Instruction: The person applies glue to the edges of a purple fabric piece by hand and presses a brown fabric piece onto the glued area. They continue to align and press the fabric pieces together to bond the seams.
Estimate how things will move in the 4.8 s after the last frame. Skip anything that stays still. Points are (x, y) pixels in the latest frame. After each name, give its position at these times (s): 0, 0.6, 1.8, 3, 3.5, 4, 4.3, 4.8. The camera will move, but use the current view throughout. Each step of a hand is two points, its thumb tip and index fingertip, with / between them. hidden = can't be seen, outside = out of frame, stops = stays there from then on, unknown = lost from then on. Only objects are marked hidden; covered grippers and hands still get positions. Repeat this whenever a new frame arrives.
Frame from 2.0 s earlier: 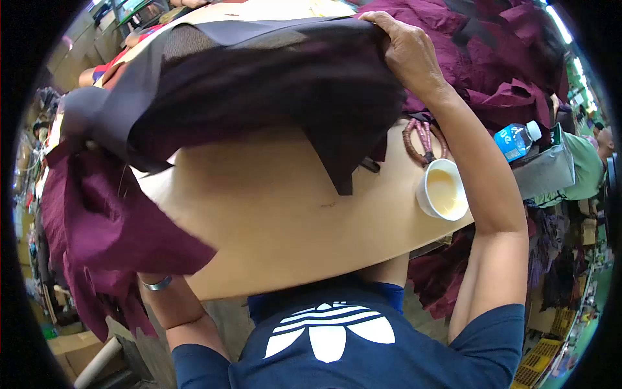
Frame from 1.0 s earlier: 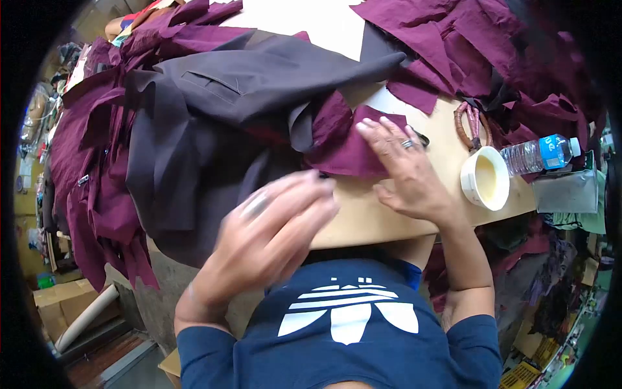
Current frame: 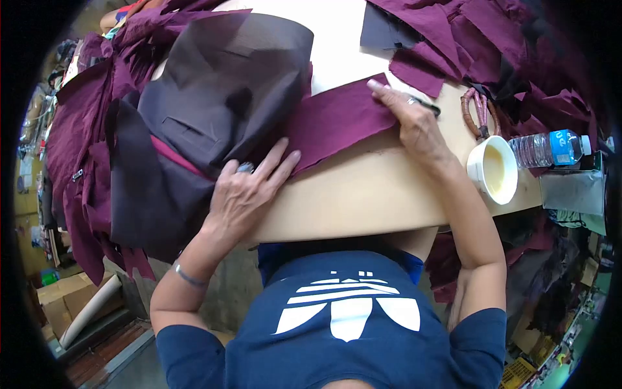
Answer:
purple and dark brown sewn fabric piece: (233, 122) (238, 138) (238, 138) (238, 138) (238, 138) (239, 135) (237, 133) (250, 121)
left hand: (265, 178)/(289, 154) (364, 125)/(373, 124) (336, 105)/(370, 115) (348, 129)/(355, 147) (303, 174)/(303, 194) (220, 273)/(214, 267) (290, 193)/(312, 171) (301, 148)/(335, 132)
right hand: (404, 110)/(374, 80) (436, 138)/(349, 111) (321, 209)/(342, 117) (362, 196)/(357, 148) (424, 156)/(418, 164) (407, 179)/(405, 148) (407, 143)/(389, 121) (479, 181)/(495, 144)

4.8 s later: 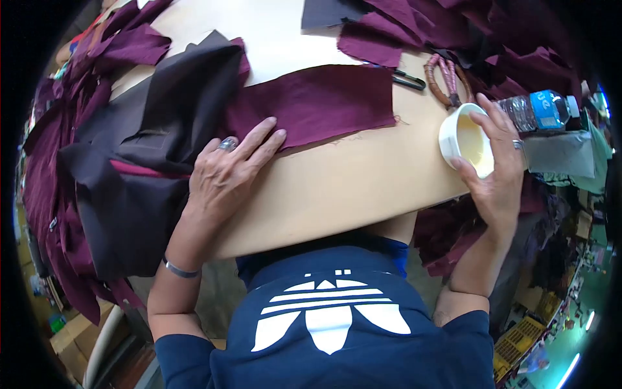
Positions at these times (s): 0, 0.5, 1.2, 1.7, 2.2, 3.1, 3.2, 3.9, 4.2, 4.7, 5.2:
left hand: (247, 154)/(280, 129) (247, 155)/(278, 131) (251, 155)/(276, 133) (253, 155)/(277, 134) (252, 157)/(277, 136) (276, 145)/(298, 122) (289, 127)/(312, 103) (316, 103)/(325, 82) stops
right hand: (454, 158)/(468, 114) (468, 178)/(484, 151) (459, 172)/(473, 148) (472, 177)/(489, 156) (401, 168)/(388, 141) (383, 140)/(382, 118) (391, 137)/(387, 116) (400, 129)/(389, 105) (410, 128)/(401, 101) (406, 138)/(392, 106) (449, 155)/(487, 102)

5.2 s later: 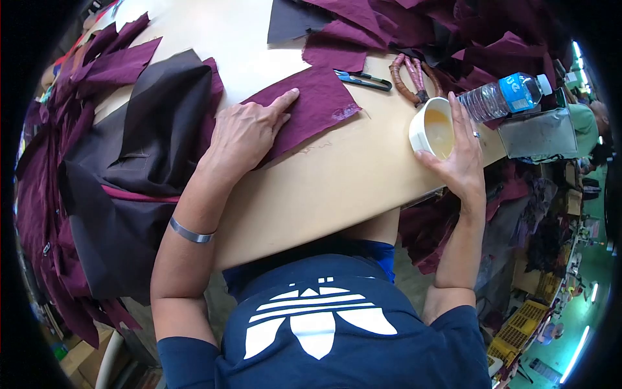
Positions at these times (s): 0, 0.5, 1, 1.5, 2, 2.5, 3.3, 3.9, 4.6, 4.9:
purple and dark brown sewn fabric piece: (177, 156) (176, 155) (175, 155) (174, 155) (173, 156) (174, 156) (176, 151) (193, 143) stops
white cup of glue: (434, 130) (492, 150) (490, 133) (492, 129) (492, 129) (492, 129) (491, 130) stops
clear water bottle with blue label: (502, 97) (502, 97) (502, 97) (496, 89) (477, 54) stops
right hand: (420, 151)/(453, 94) (482, 151)/(510, 130) (481, 129)/(512, 115) (491, 75)/(524, 77) (473, 36)/(505, 49) (487, 68)/(517, 69) (480, 128)/(495, 114) (486, 150)/(497, 134) (379, 148)/(359, 126) (386, 118)/(361, 97)

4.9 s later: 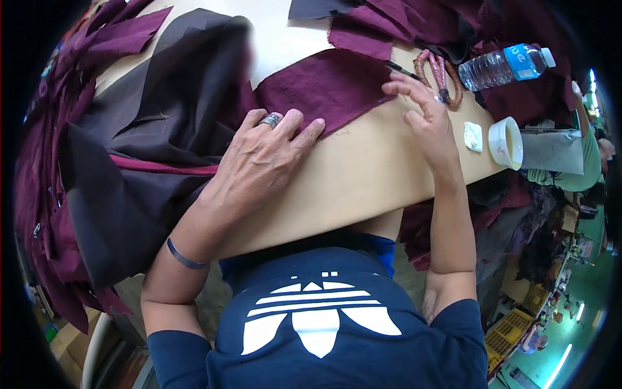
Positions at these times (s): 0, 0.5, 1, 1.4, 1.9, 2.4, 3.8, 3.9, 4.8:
purple and dark brown sewn fabric piece: (199, 117) (201, 117) (197, 120) (197, 123) (199, 128) (200, 128) (210, 134) (207, 134) (200, 133)
left hand: (294, 143)/(321, 120) (293, 146)/(319, 121) (273, 161)/(300, 137) (256, 173)/(277, 149) (252, 180)/(274, 159) (255, 184)/(275, 160) (252, 182)/(276, 158) (253, 182)/(277, 159) (256, 185)/(274, 161)
right hand: (409, 113)/(386, 87) (384, 126)/(376, 99) (392, 121)/(371, 96) (366, 141)/(349, 114) (366, 136)/(337, 113) (345, 156)/(317, 136) (510, 163)/(522, 151) (509, 169)/(521, 159) (329, 170)/(310, 139)

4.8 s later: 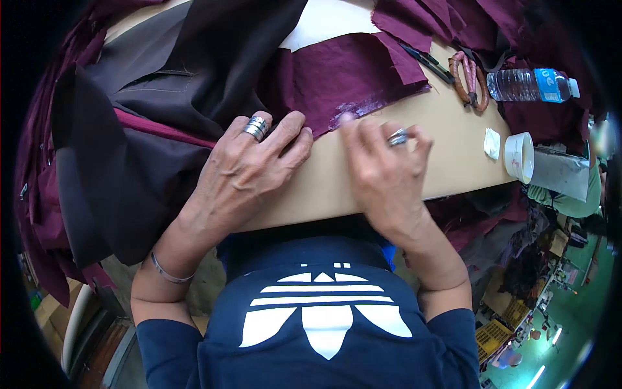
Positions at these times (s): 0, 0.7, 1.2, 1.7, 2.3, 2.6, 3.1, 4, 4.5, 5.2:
purple and dark brown sewn fabric piece: (224, 86) (224, 90) (227, 92) (225, 90) (228, 88) (195, 92) (163, 130) (128, 108) (108, 127) (158, 96)
left hand: (279, 154)/(304, 130) (273, 166)/(289, 140) (277, 162)/(284, 149) (274, 159)/(286, 142) (279, 158)/(285, 147) (256, 155)/(267, 130) (312, 166)/(316, 145) unknown
right hand: (361, 149)/(346, 113) (354, 146)/(335, 108) (346, 146)/(304, 131) (378, 144)/(341, 129) (401, 137)/(384, 110) (473, 103)/(462, 84) (205, 29)/outside (326, 140)/(323, 65) (316, 88)/(297, 24) (372, 119)/(345, 66)

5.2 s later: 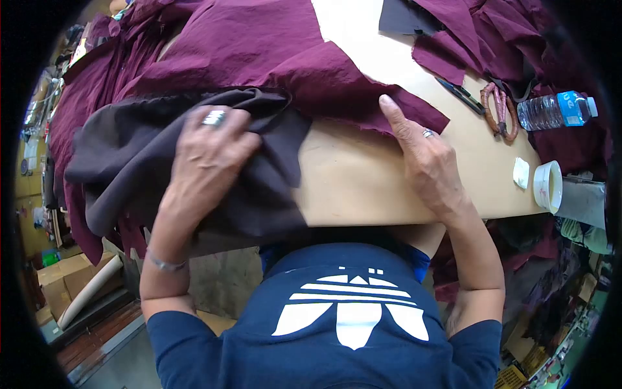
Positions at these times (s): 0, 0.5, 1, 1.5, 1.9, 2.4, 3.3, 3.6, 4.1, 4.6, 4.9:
purple and dark brown sewn fabric piece: (238, 102) (245, 103) (244, 102) (271, 108) (274, 104) (275, 103) (276, 106) stops
left hand: (238, 146)/(246, 141) (297, 105)/(302, 81) (297, 118)/(339, 108) (331, 143)/(368, 132) (337, 143)/(367, 129) (335, 142)/(365, 127) (333, 140)/(364, 130) (331, 142)/(363, 130) (331, 142)/(362, 131) (326, 142)/(359, 129) (321, 141)/(358, 129)
right hand: (408, 142)/(384, 97) (486, 95)/(438, 24) (437, 100)/(414, 75) (506, 150)/(509, 120) (542, 206)/(553, 187) (549, 206)/(559, 198) (466, 148)/(460, 117) (455, 148)/(456, 124) (471, 149)/(460, 122) (472, 143)/(459, 114) (455, 149)/(443, 118)

